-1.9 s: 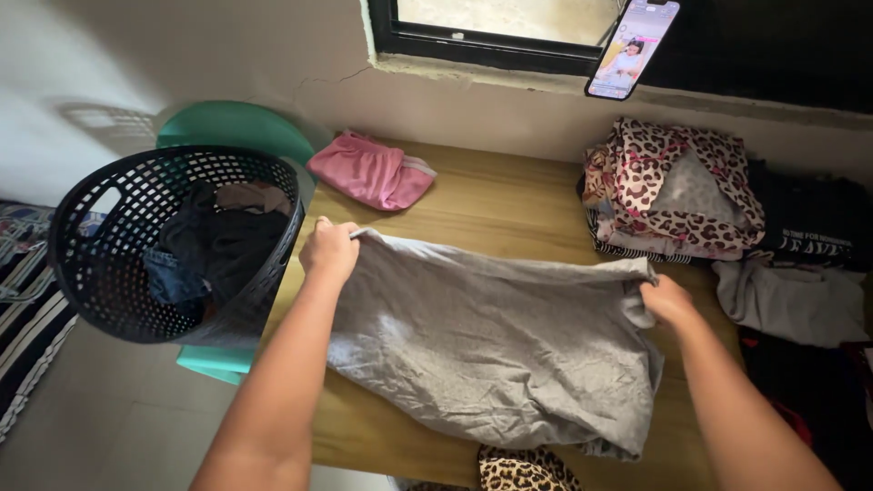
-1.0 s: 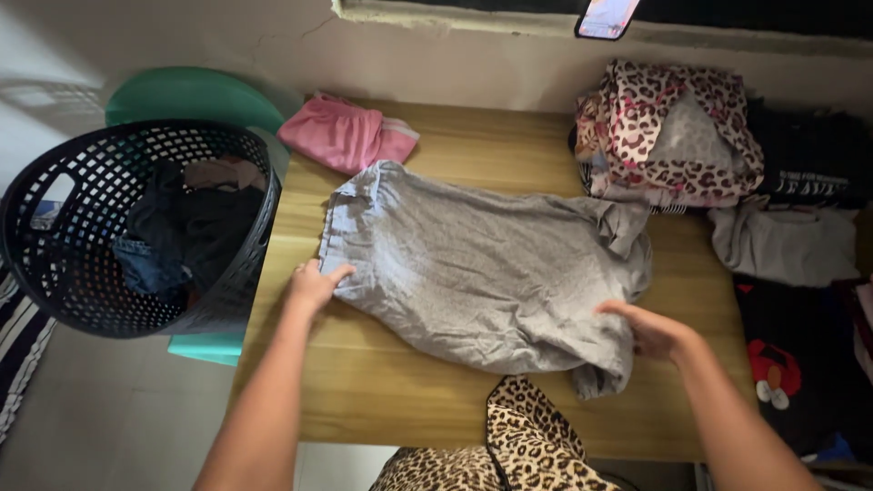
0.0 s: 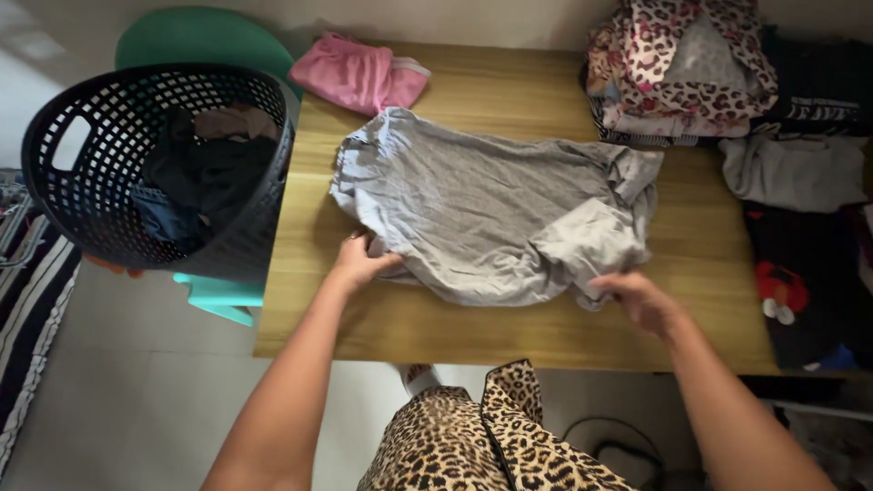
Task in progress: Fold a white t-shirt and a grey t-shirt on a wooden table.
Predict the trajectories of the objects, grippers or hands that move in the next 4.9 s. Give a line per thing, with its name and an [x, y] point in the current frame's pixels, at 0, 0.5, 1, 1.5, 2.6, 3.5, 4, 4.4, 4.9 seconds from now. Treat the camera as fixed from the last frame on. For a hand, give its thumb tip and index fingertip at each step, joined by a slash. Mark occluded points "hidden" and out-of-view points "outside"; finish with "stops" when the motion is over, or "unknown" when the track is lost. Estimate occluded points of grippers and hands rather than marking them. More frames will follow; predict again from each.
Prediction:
grey t-shirt: [491, 211] [505, 241] [527, 307] [525, 308] [514, 273] [518, 256] [523, 253] [521, 258] [555, 244]
left hand: [403, 264]/[383, 238] [359, 265]/[348, 259] [361, 308]/[343, 301] [343, 324]/[320, 319] [391, 173]/[363, 150] [343, 147]/[339, 154] [431, 153]/[413, 129] [576, 176]/[574, 143] [610, 166]/[610, 157]
right hand: [603, 281]/[590, 279] [685, 313]/[685, 316] [678, 319]/[695, 303] [604, 335]/[614, 313] [622, 210]/[636, 202] [621, 156]/[627, 154] [659, 185]/[673, 188] [679, 161]/[692, 155] [707, 169]/[710, 173]

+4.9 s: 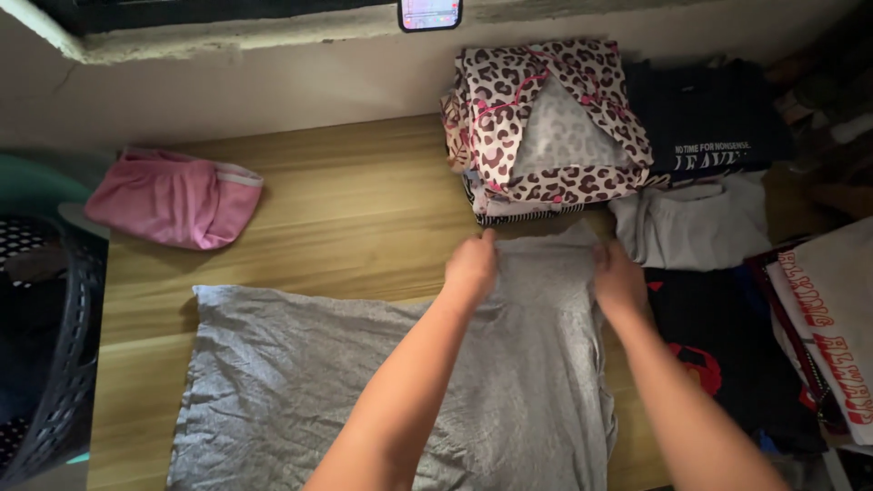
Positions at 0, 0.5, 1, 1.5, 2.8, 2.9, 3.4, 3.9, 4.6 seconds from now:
grey t-shirt: [409, 409] [398, 410] [400, 410] [410, 414] [425, 426] [425, 426] [425, 426] [430, 426] [414, 419]
left hand: [490, 254]/[491, 241] [550, 301]/[561, 271] [551, 336]/[562, 266] [550, 350]/[566, 265] [547, 355]/[568, 269] [545, 355]/[570, 270] [505, 289]/[476, 265] [487, 287]/[469, 283] [257, 314]/[244, 303]
right hand: [598, 246]/[604, 246] [581, 340]/[602, 345] [583, 345]/[597, 353] [605, 339]/[584, 348] [564, 335]/[574, 302] [557, 336]/[571, 297] [541, 318]/[559, 280] [541, 318]/[560, 279] [456, 331]/[450, 293]

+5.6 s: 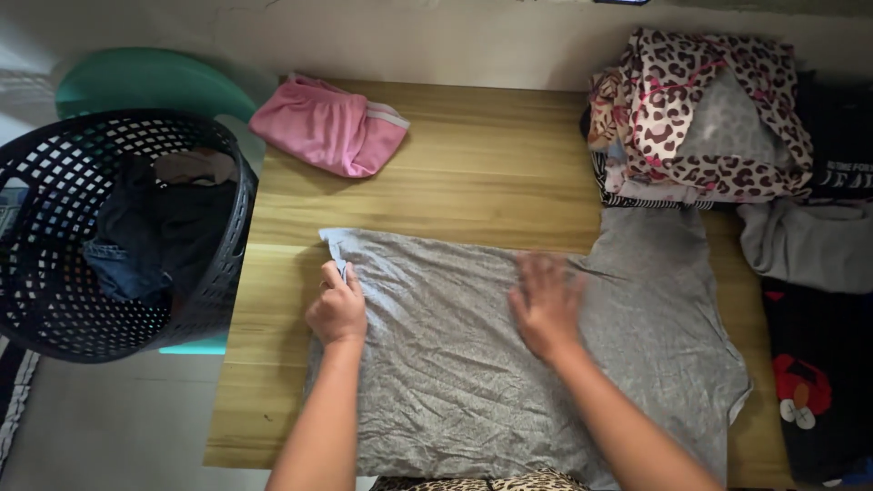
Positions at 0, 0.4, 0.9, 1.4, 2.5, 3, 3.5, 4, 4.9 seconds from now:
grey t-shirt: [518, 371] [523, 367] [522, 368] [515, 366] [508, 371] [505, 349] [505, 338] stops
left hand: [349, 265]/[331, 268] [328, 274]/[312, 287] [333, 269]/[311, 276] [351, 268]/[333, 259] [457, 287]/[443, 246] [445, 255]/[441, 219] [463, 251]/[461, 217] [390, 284]/[388, 250] [309, 329]/[296, 335]
right hand: [510, 293]/[523, 253] [516, 283]/[526, 241] [578, 256]/[580, 246] [558, 259]/[574, 235] [557, 313]/[568, 270] [569, 276]/[578, 234] [544, 269]/[562, 229] [658, 312]/[677, 277] [522, 351]/[520, 310]

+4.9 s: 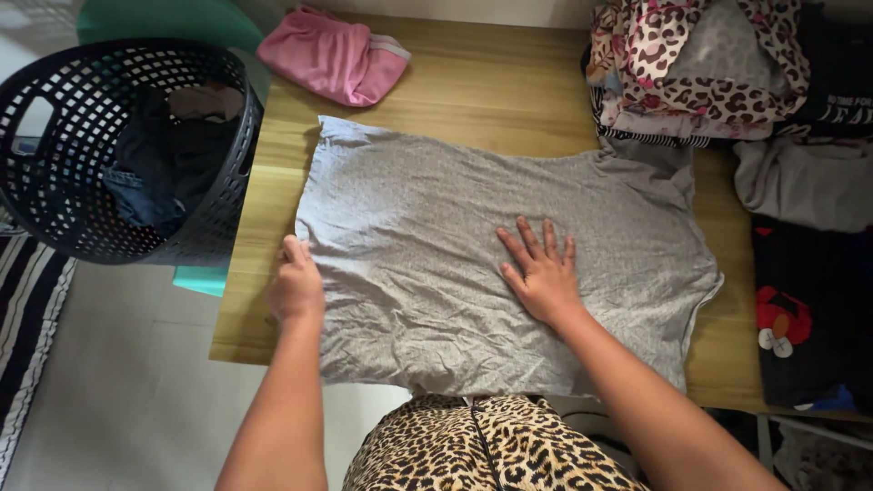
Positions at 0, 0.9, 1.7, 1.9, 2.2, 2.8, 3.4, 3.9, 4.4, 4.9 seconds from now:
grey t-shirt: [498, 277] [498, 275] [498, 275] [498, 275] [494, 271] [506, 266] [502, 294] [497, 292] [498, 292] [503, 298]
left hand: [305, 244]/[293, 249] [408, 249]/[407, 216] [399, 185]/[390, 151] [401, 168]/[396, 136] [401, 150]/[400, 126] [391, 165]/[390, 146] [360, 219]/[368, 209] [344, 216]/[369, 198] [334, 217]/[367, 194] [343, 219]/[366, 197]
right hand: [502, 269]/[501, 231] [566, 281]/[567, 248] [629, 197]/[671, 176] [651, 175]/[694, 171] [654, 153]/[659, 158] [694, 153]/[689, 155] [654, 288]/[658, 259] [665, 279]/[661, 280] [660, 224]/[682, 204] [649, 247]/[677, 221]

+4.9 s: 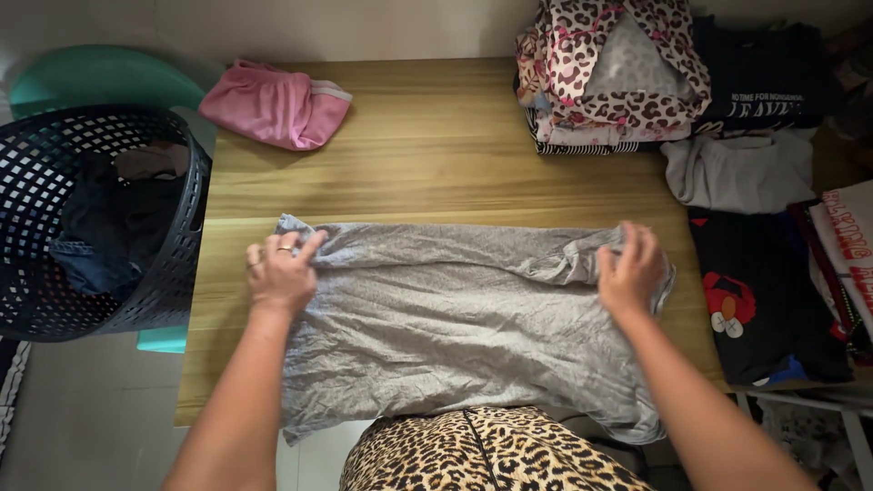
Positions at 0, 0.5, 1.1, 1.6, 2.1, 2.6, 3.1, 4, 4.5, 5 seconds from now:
left hand: [302, 257]/[323, 233] [520, 258]/[519, 245] [562, 238]/[552, 232] [565, 257]/[572, 232] [476, 267]/[476, 235] [320, 270]/[318, 248] [276, 258]/[276, 250] [282, 278]/[298, 244] [264, 267]/[261, 248] [266, 241]/[257, 251]
right hand: [599, 250]/[619, 223] [630, 241]/[643, 238] [661, 245]/[668, 242] [620, 258]/[629, 232] [601, 279]/[613, 232] [562, 288]/[555, 259] [552, 276]/[542, 258] [542, 284]/[542, 248] [550, 280]/[551, 247] [490, 280]/[485, 254]

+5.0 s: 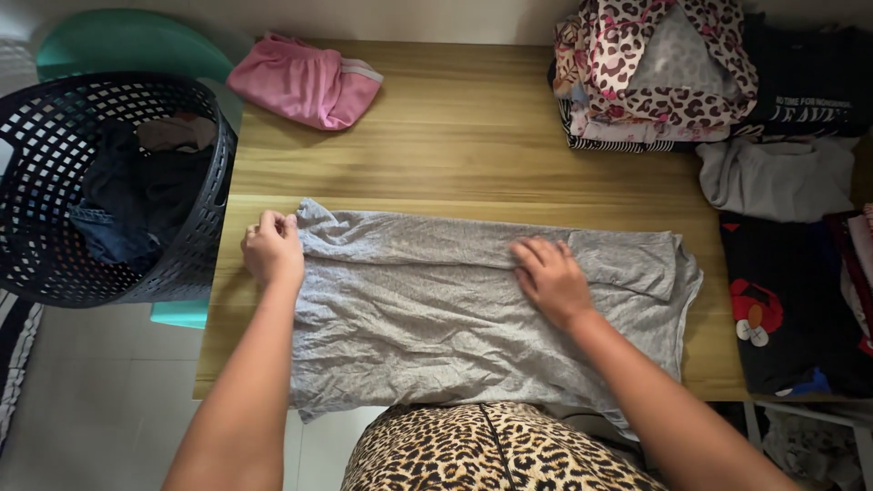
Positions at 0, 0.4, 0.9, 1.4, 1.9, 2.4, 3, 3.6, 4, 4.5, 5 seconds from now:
grey t-shirt: [484, 314] [486, 308] [492, 309] [484, 314] [480, 318] [487, 317] [479, 321] [471, 300] [464, 275] [464, 275] [457, 261]
left hand: [291, 218]/[282, 228] [313, 232]/[280, 236] [303, 224]/[299, 221] [290, 242]/[291, 233] [303, 231]/[296, 221] [304, 248]/[307, 230] [355, 225]/[350, 207] [333, 187]/[327, 183] [387, 196]/[387, 169] [390, 223]/[377, 191] [550, 299]/[572, 272]
right hand: [515, 273]/[511, 246] [569, 276]/[566, 249] [597, 273]/[588, 240] [641, 295]/[615, 268] [569, 270]/[561, 241] [542, 272]/[540, 239] [584, 261]/[592, 232] [579, 221]/[588, 211] [562, 202]/[570, 176] [623, 249]/[651, 218] [632, 359]/[651, 362]

